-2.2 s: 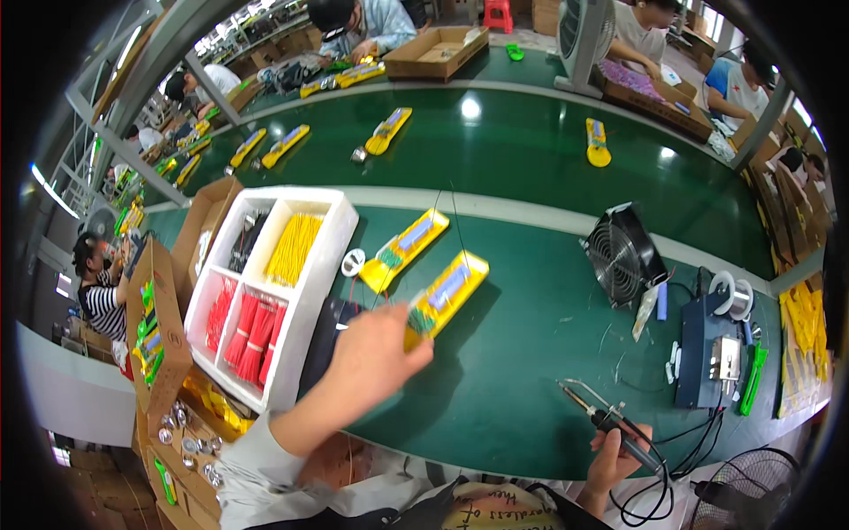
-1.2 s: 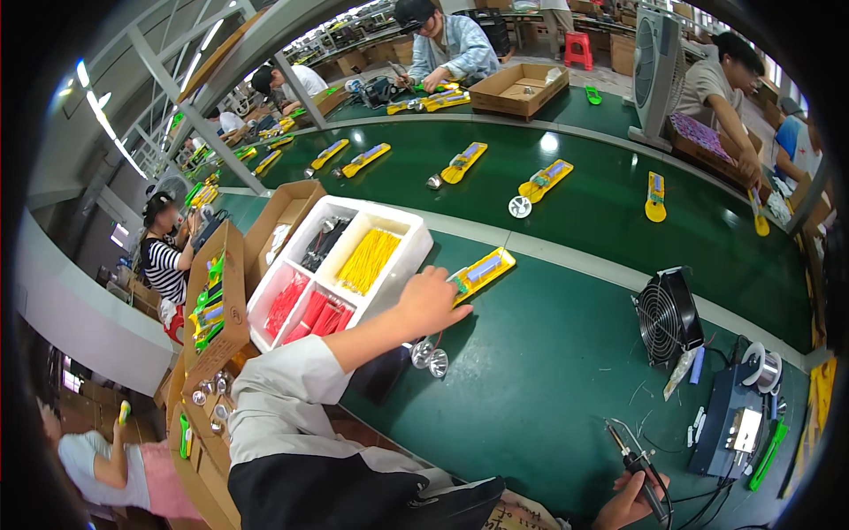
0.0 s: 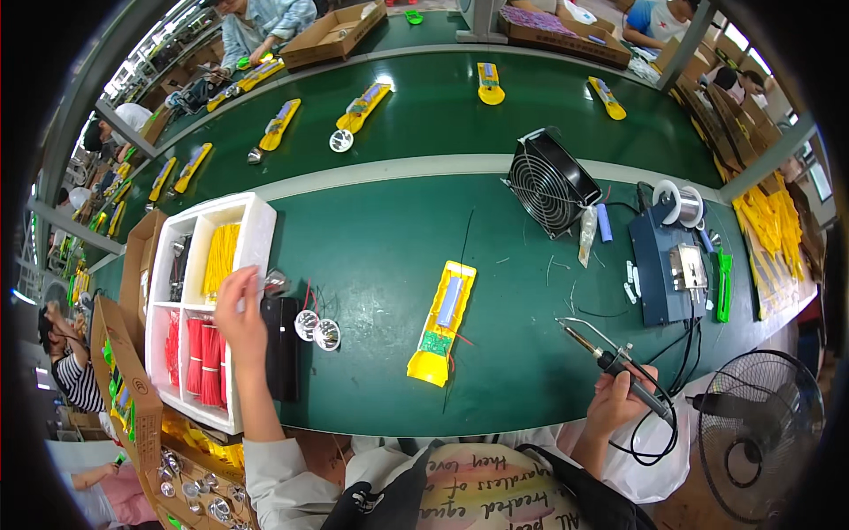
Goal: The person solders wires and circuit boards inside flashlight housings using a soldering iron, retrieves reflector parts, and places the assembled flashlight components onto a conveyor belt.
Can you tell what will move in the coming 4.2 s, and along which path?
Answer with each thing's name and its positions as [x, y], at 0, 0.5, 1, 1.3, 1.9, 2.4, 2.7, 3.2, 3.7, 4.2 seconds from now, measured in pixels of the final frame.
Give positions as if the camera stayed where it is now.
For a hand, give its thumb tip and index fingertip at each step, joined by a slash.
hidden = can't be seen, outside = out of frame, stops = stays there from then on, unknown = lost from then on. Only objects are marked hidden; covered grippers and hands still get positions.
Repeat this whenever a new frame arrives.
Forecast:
soldering iron with solder feed tube: [621, 371] [616, 377] [631, 385] [638, 415] [627, 393] [617, 363] [612, 374] [617, 382] [602, 398] [620, 386]
silver reflector with wires: [275, 282] [378, 397] [411, 402] [411, 402] [411, 402] [369, 398] [379, 393] [408, 392] hidden hidden
left hand: [253, 280]/[253, 271] [382, 374]/[376, 372] [642, 277]/[640, 241] [673, 213]/[647, 200] [685, 221]/[675, 178] [386, 396]/[380, 374] [399, 391]/[397, 385] [420, 374]/[417, 372] [432, 373]/[425, 367] [435, 373]/[426, 368]
right hand: [626, 368]/[629, 366] [615, 376]/[625, 374] [627, 384]/[635, 385] [634, 415]/[642, 414] [624, 390]/[633, 389] [616, 362]/[622, 361] [614, 373]/[622, 373] [615, 380]/[627, 378] [607, 405]/[622, 394] [620, 394]/[634, 387]

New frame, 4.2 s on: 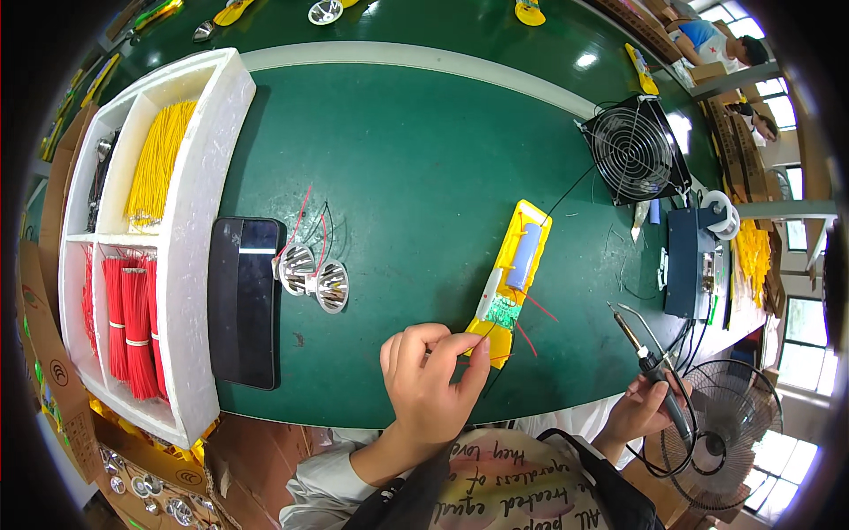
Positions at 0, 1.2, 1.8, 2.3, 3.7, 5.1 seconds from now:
soldering iron with solder feed tube: [659, 375] [591, 370] [590, 369] [622, 381] [624, 369] [637, 339]
silver reflector with wires: hidden hidden hidden hidden [375, 353] [396, 363]
left hand: [477, 344]/[471, 340] [475, 343]/[471, 343] [475, 343]/[470, 343] [469, 340]/[464, 337] [408, 398]/[421, 395] [444, 363]/[441, 361]
right hand: [665, 384]/[668, 377] [589, 374]/[602, 361] [591, 375]/[606, 360] [626, 390]/[632, 371] [625, 367]/[630, 364] [646, 342]/[638, 341]

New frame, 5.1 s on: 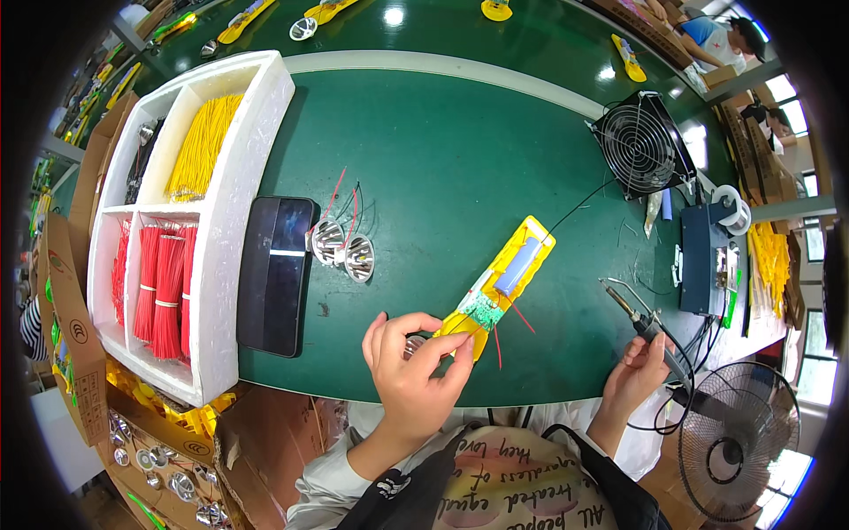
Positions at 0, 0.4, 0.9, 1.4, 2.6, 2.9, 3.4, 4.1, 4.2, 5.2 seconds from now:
soldering iron with solder feed tube: [653, 334] [612, 382] [586, 372] [587, 376] [663, 350] [668, 337] hidden hidden hidden [659, 358]
yellow flashlight housing with circuit board: [499, 288] [499, 288] [499, 288] [499, 288] [461, 71] outside outside stops
yellow flashlight housing with circuit board: [496, 8] [496, 8] [496, 8] [496, 8] [496, 8] [496, 8] outside [541, 95] [549, 127] [521, 277]
silver reflector with wires: [415, 347] [414, 346] [414, 347] [414, 348] [393, 168] [376, 95] [358, 18] stops
silver reflector with wires: [358, 258] [358, 258] [358, 258] [358, 258] [358, 258] [358, 258] [358, 258] [358, 258] [358, 258] [340, 266]
left hand: [461, 344]/[458, 340] [461, 344]/[456, 339] [461, 348]/[457, 342] [461, 349]/[457, 343] [452, 132]/[427, 104] [404, 11]/[397, 6] [470, 15]/[457, 12] [513, 141]/[500, 124] [514, 194]/[504, 172] [366, 250]/[361, 246]
right hand: [662, 337]/[655, 335] [625, 389]/[633, 375] [584, 374]/[600, 360] [587, 379]/[603, 366] [673, 355]/[671, 348] [679, 349]/[672, 350] [693, 327]/[680, 331] [700, 339]/[694, 340] [702, 341]/[696, 342] [664, 355]/[667, 353]

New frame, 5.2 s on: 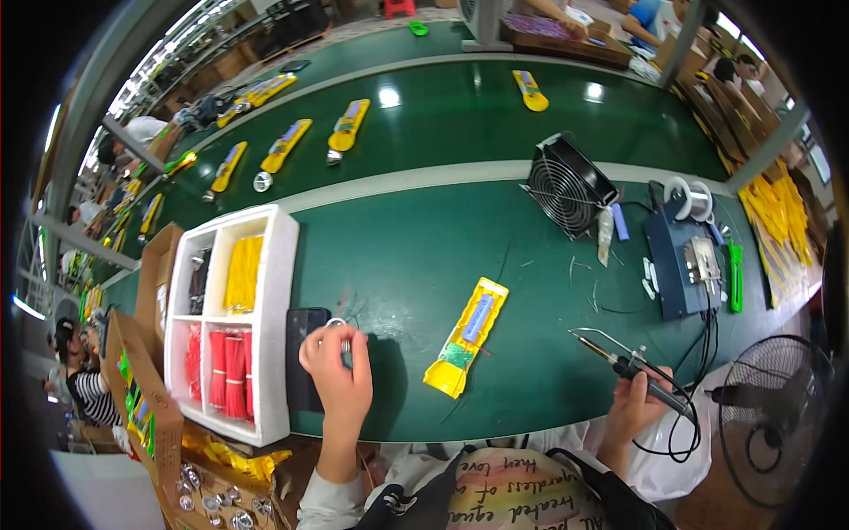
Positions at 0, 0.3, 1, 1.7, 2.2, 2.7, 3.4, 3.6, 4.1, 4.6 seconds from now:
soldering iron with solder feed tube: [637, 375] [629, 377] [623, 387] [548, 401] [547, 399] [548, 401] [560, 409] [601, 405] [636, 381] [631, 379]
silver reflector with wires: [346, 351] [416, 387] [420, 383] [426, 383] [425, 382] [425, 381] [425, 382] [425, 385] [410, 384] [414, 383]
left hand: [361, 339]/[358, 336] [433, 380]/[430, 376] [451, 384]/[448, 380] stops
right hand: [640, 372]/[646, 368] [632, 377]/[640, 374] [635, 384]/[637, 379] [543, 405]/[562, 392] [541, 405]/[561, 393] [542, 407]/[562, 394] [552, 417]/[577, 405] [602, 417]/[622, 402] [639, 379]/[640, 377] [635, 378]/[638, 373]

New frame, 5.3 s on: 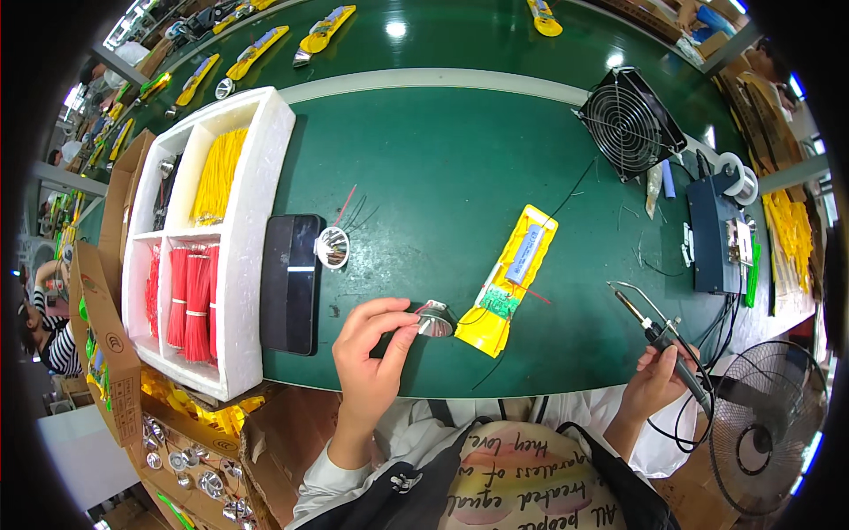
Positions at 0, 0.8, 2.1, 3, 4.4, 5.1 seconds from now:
soldering iron with solder feed tube: [667, 346] [620, 390] [595, 369] [598, 369] [648, 374] [668, 342]
yellow flashlight housing with circuit board: [509, 280] [509, 280] [509, 280] [509, 280] [508, 271] [409, 25]
silver reflector with wires: [434, 319] [461, 353] [465, 355] [466, 356] hidden hidden
left hand: [412, 328]/[407, 316] [476, 339]/[471, 334] [481, 341]/[476, 335] [481, 341]/[476, 336] [494, 327]/[470, 283] [417, 40]/[396, 25]
right hand: [672, 346]/[672, 341] [625, 408]/[642, 383] [592, 373]/[610, 361] [594, 372]/[615, 359] [657, 378]/[660, 372] [669, 345]/[671, 342]

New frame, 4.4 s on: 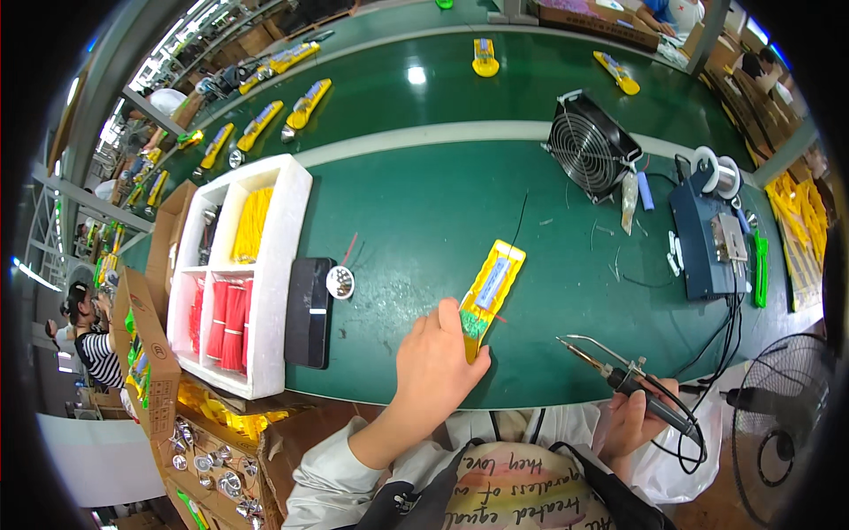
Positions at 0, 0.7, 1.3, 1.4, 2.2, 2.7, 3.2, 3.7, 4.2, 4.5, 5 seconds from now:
soldering iron with solder feed tube: [631, 387] [663, 356] [661, 325] [663, 326] [678, 337] [655, 358] [651, 357] [607, 366] [562, 369] [557, 366] [552, 372]
yellow flashlight housing with circuit board: [487, 297] [409, 84] [400, 84] [400, 84] [400, 84] [400, 84] [400, 84] [400, 84] [400, 84] [400, 84] hidden
yellow flashlight housing with circuit board: [486, 57] [486, 57] [484, 57] [476, 57] [468, 292] stops
silver reflector with wires: [341, 281] [341, 281] [341, 281] [341, 281] [341, 281] [375, 322] [413, 363] [430, 361] stops
left hand: [480, 347]/[454, 308] [416, 98]/[397, 86] [491, 77]/[475, 65] [484, 79]/[470, 66] [464, 343]/[450, 334] [366, 277]/[365, 276] [437, 354]/[433, 350] [451, 353]/[447, 349] [457, 347]/[450, 344] unknown
right hand: [640, 390]/[646, 384] [662, 358]/[667, 356] [679, 359]/[680, 363] [682, 361]/[682, 365] [687, 346]/[690, 343] [660, 355]/[664, 353] [653, 356]/[660, 355] [615, 370]/[626, 358] [562, 376]/[578, 361] [557, 373]/[575, 359] [546, 379]/[573, 369]

